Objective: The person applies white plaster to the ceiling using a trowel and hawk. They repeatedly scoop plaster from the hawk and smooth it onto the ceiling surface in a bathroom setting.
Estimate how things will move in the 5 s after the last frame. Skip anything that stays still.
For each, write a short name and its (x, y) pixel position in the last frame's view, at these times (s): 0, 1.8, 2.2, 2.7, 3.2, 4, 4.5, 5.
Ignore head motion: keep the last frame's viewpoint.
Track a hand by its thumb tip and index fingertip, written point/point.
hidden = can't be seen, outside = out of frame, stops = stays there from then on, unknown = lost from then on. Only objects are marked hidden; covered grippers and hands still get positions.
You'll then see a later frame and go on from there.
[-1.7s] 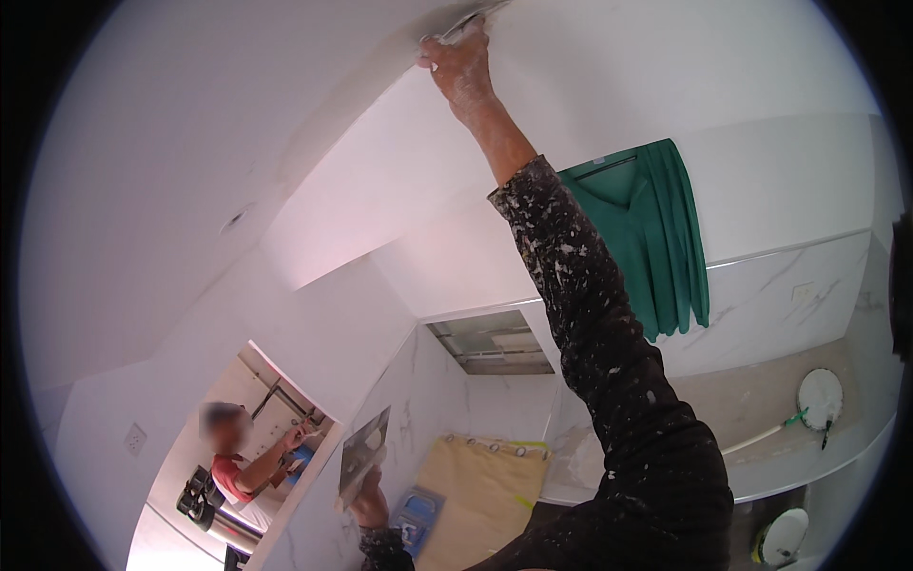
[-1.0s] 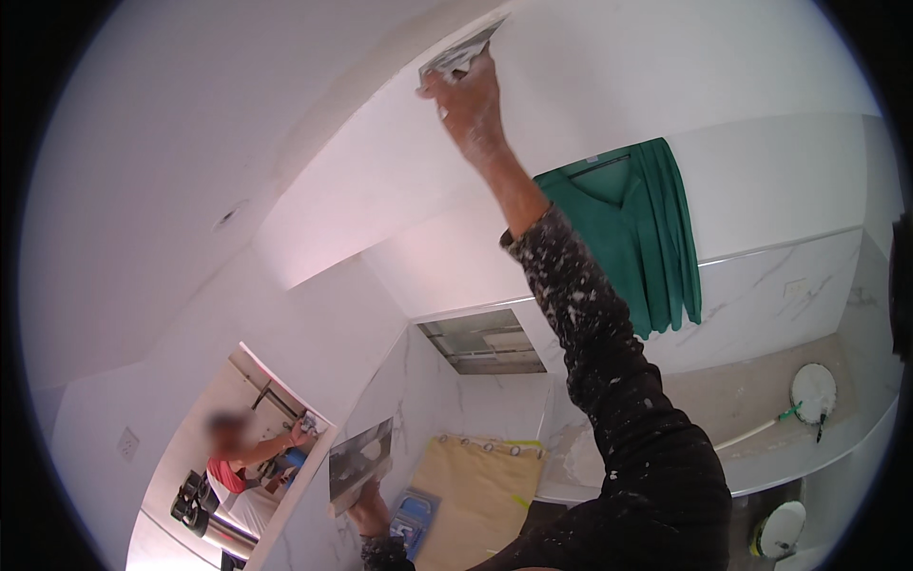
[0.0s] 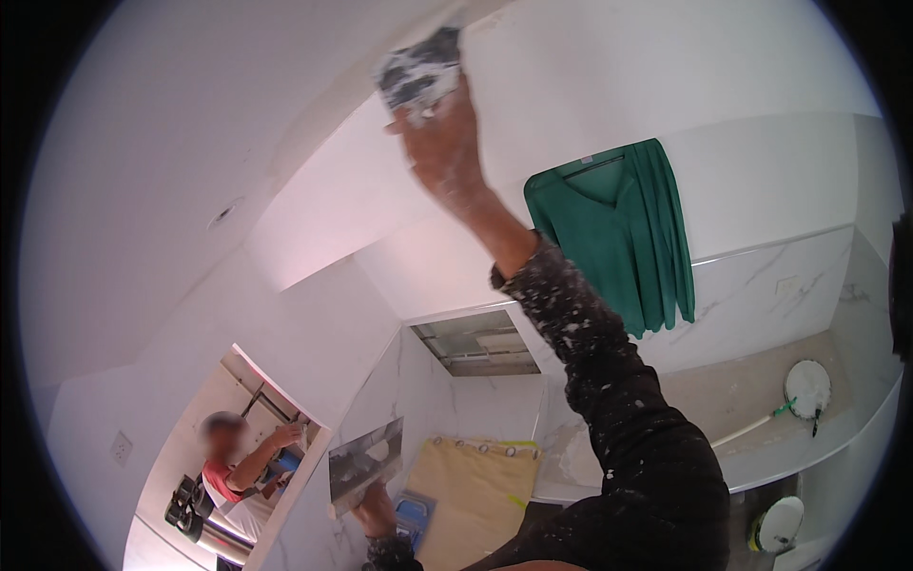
small metal putty scraper: (422, 67) (504, 48) (515, 15) (575, 7) (432, 356) (428, 361) (427, 117) (431, 40)
wide plaster blade with wooden grip (hawk): (365, 463) (376, 459) (381, 453) (390, 443) (406, 393) (382, 400) (362, 443) (338, 501)
left hand: (377, 480)/(355, 465) (388, 484)/(369, 461) (393, 479)/(372, 453) (389, 468)/(381, 441) (393, 417)/(407, 381) (388, 412)/(380, 398) (368, 456)/(361, 446) (349, 515)/(331, 503)
right hand: (397, 103)/(430, 60) (504, 58)/(497, 61) (515, 8)/(503, 5) (594, 24)/(593, 0) (474, 350)/(434, 347) (460, 373)/(447, 347) (403, 137)/(414, 123) (382, 71)/(401, 39)

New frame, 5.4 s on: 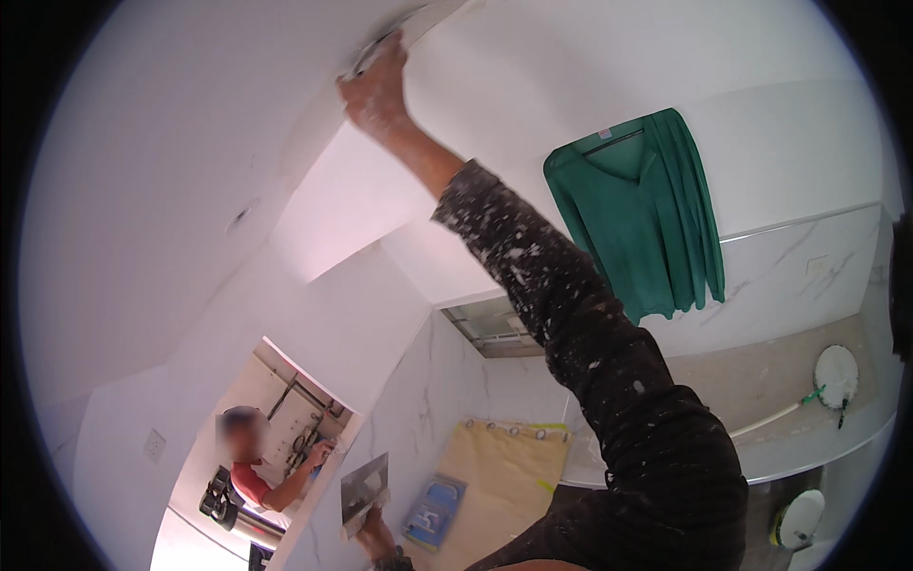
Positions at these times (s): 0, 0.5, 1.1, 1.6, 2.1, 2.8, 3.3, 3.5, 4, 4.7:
small metal putty scraper: (374, 50) (446, 41) (367, 42) (408, 63) (405, 36) (366, 124) (444, 38) (415, 19) outside (373, 86)
wide plaster blade with wooden grip (hawk): (364, 491) (372, 484) (374, 479) (383, 487) (380, 495) (394, 496) (400, 486) (405, 480) (406, 480) (407, 505)
left hand: (375, 507)/(359, 496) (381, 498)/(361, 484) (379, 494)/(362, 479) (397, 505)/(381, 489) (390, 512)/(374, 497) (408, 517)/(401, 504) (412, 507)/(412, 501) (411, 500)/(399, 487) (411, 494)/(405, 481) (423, 522)/(419, 515)
right hand: (386, 37)/(370, 28) (407, 70)/(431, 40) (330, 76)/(391, 20) (372, 79)/(392, 52) (369, 59)/(372, 35) (372, 117)/(371, 113) (419, 38)/(427, 30) (383, 25)/(396, 14) (515, 20)/outside (375, 118)/(384, 75)

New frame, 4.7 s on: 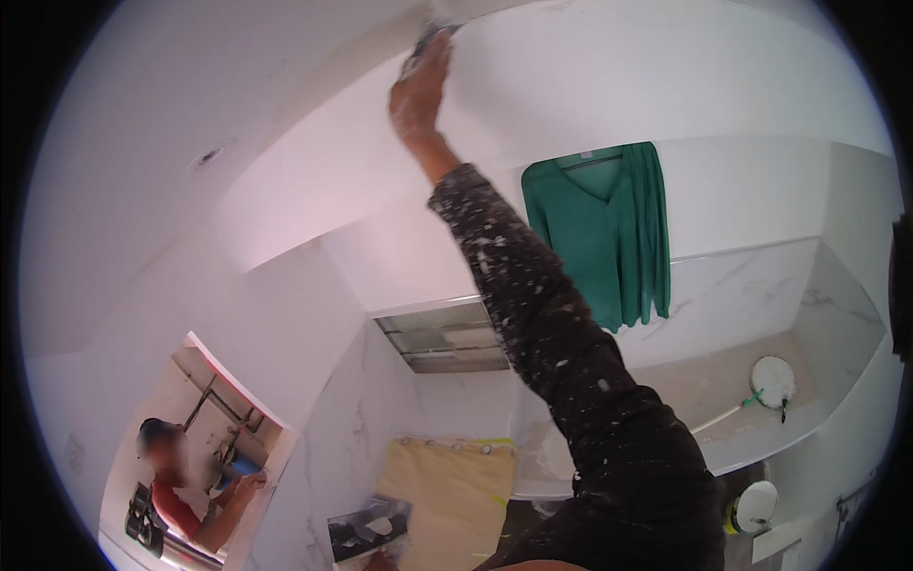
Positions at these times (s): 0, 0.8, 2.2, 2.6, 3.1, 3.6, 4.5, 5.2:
small metal putty scraper: (425, 43) (602, 368) (663, 392) (698, 325) (645, 359) (636, 335) outside (779, 26)
wide plaster blade with wooden grip (hawk): (368, 532) (519, 422) (606, 366) (590, 347) (562, 313) (574, 347) (487, 435) (493, 427)
left hand: (390, 549)/(383, 542) (500, 418)/(515, 403) (579, 353)/(602, 343) (560, 351)/(579, 330) (572, 352)/(569, 331) (569, 361)/(569, 343) (482, 450)/(483, 439) (492, 439)/(487, 425)
right hand: (411, 77)/(444, 35) (613, 385)/(604, 360) (681, 406)/(668, 374) (714, 353)/(713, 328) (683, 365)/(668, 366) (666, 339)/(652, 331) (728, 4)/(737, 7) (795, 25)/(786, 21)

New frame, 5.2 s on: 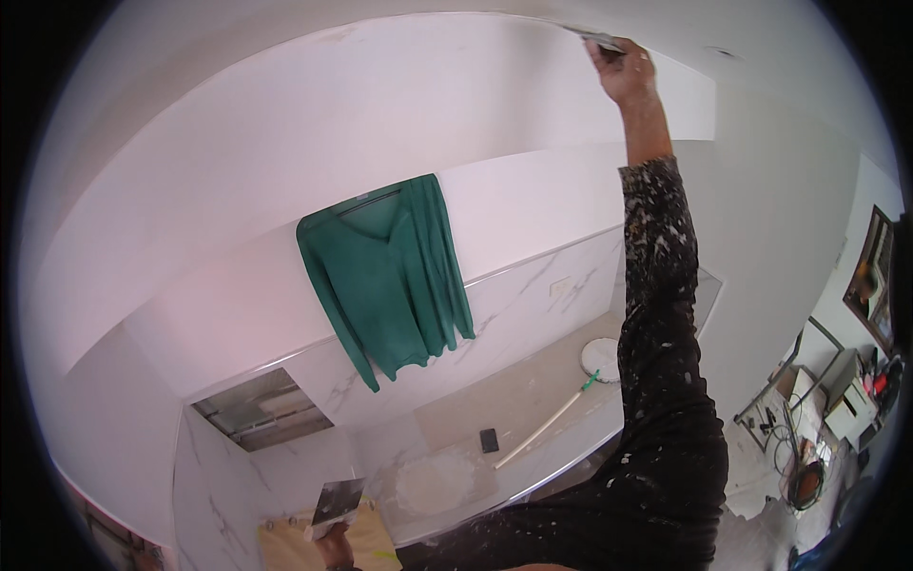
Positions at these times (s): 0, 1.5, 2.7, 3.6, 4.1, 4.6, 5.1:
small metal putty scraper: (596, 40) (444, 24) hidden hidden (591, 32) (437, 10) (325, 494)
wide plaster blade with wooden grip (hawk): (337, 505) hidden hidden hidden hidden hidden (283, 471)
right hand: (618, 37)/(607, 34) (444, 26)/(445, 18) (525, 3)/(548, 7) (573, 2)/(589, 8) (578, 34)/(576, 24) (404, 16)/(436, 6) (370, 466)/(312, 473)

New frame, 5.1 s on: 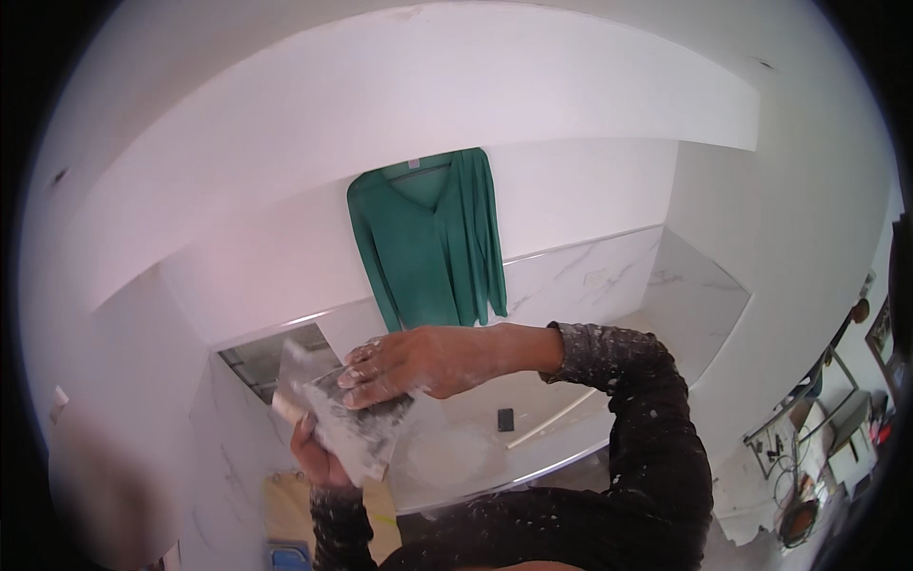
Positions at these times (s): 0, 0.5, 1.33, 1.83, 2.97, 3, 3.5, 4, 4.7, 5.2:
small metal putty scraper: (357, 411) (461, 308) (581, 30) (580, 14) (609, 29) (608, 29) (634, 47) (576, 21) (610, 29) (633, 36)
wide plaster blade with wooden grip (hawk): (314, 400) (325, 355) (341, 425) (342, 433) (342, 438) (342, 437) (344, 431) (345, 434) stops
left hand: (308, 426)/(320, 390) (337, 385)/(315, 350) (351, 435)/(343, 417) (350, 447)/(340, 431) (347, 454)/(339, 441) (348, 454)/(338, 439) (348, 449)/(344, 444) (349, 452)/(342, 440) (348, 457)/(339, 444) (343, 457)/(340, 449)
right hand: (403, 391)/(349, 388) (489, 304)/(467, 296) (601, 24)/(588, 25) (568, 16)/(577, 17) (595, 30)/(606, 33) (595, 26)/(603, 29) (648, 44)/(636, 37) (565, 22)/(577, 15) outside (604, 35)/(609, 30)

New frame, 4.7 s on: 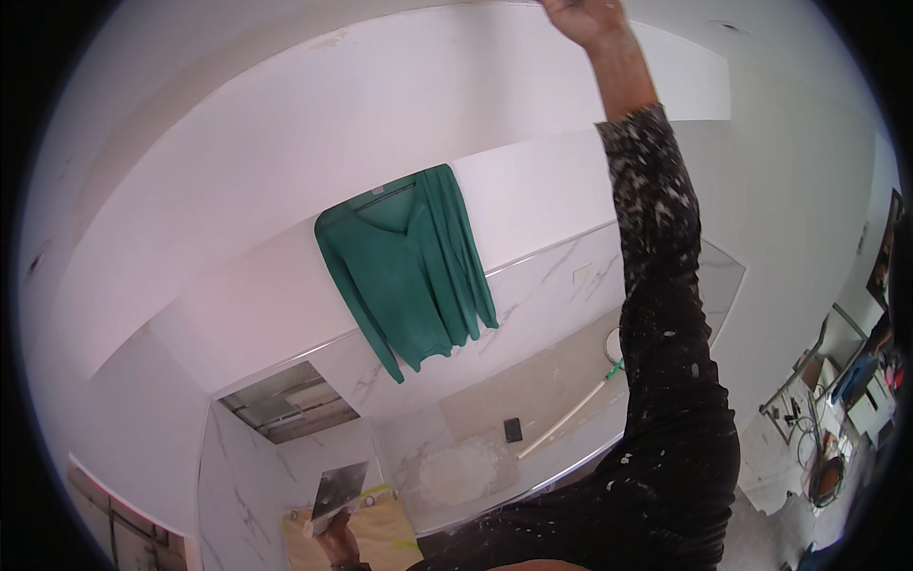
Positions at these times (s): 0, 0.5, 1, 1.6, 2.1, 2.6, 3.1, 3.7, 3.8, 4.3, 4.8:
small metal putty scraper: (560, 11) (587, 15) (450, 12) (303, 333) (379, 370) (347, 390) (392, 53) (394, 22) (393, 19) (384, 5) (387, 37)
wide plaster blade with wooden grip (hawk): (338, 492) (335, 493) (314, 510) (321, 481) (324, 442) (287, 429) (281, 463) (284, 481) (284, 483) (282, 484) (290, 483)
left hand: (346, 511)/(336, 500) (342, 511)/(339, 503) (319, 525)/(316, 518) (299, 502)/(300, 473) (299, 473)/(294, 436) (295, 456)/(295, 443) (292, 478)/(279, 461) (294, 498)/(281, 477) (295, 500)/(282, 480) stops
right hand: outside (554, 19)/(559, 13) (420, 21)/(448, 9) (333, 353)/(292, 334) (407, 370)/(380, 362) (383, 381)/(362, 367) (413, 60)/(401, 58) (418, 17)/(406, 14) (417, 13)/(404, 10) (372, 4)/outside (409, 59)/(395, 56)

